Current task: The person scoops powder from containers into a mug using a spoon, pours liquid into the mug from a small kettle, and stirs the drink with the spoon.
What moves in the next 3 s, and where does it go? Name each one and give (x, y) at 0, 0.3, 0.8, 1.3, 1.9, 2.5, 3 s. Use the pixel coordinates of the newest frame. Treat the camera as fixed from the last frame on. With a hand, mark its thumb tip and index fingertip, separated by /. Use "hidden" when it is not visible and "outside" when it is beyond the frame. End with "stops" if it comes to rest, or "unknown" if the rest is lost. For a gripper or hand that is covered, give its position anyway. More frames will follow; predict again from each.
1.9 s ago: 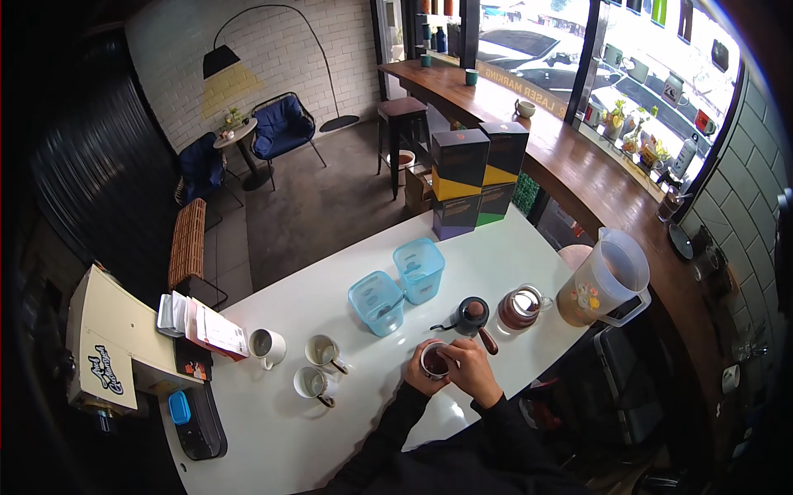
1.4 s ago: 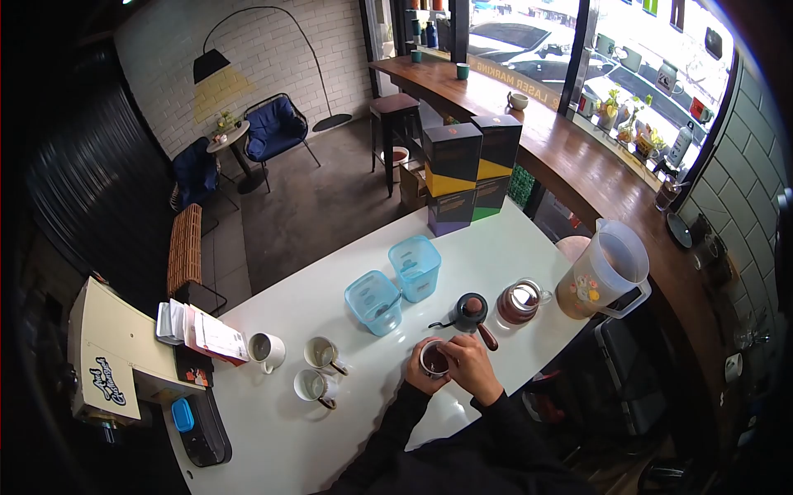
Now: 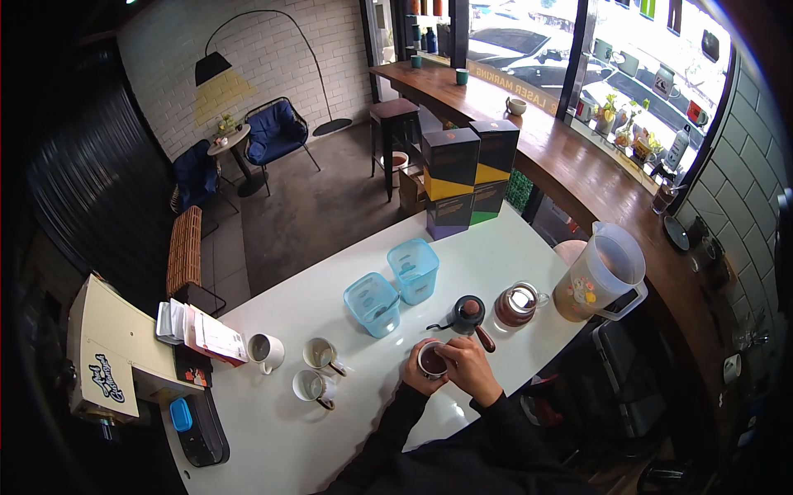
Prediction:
metal spoon: (436, 350) (445, 351) (445, 349) (461, 343) (480, 338) (543, 302) (529, 305)
left hand: (451, 369)/(432, 338) (455, 370)/(432, 336) (453, 368)/(432, 337) (453, 365)/(430, 335) (457, 356)/(437, 325) (449, 367)/(430, 337) (436, 356)/(418, 329)
right hand: (441, 354)/(438, 348) (447, 352)/(443, 346) (447, 353)/(443, 345) (481, 335)/(478, 331) (520, 335)/(513, 332) (566, 309)/(563, 306) (544, 303)/(541, 303)

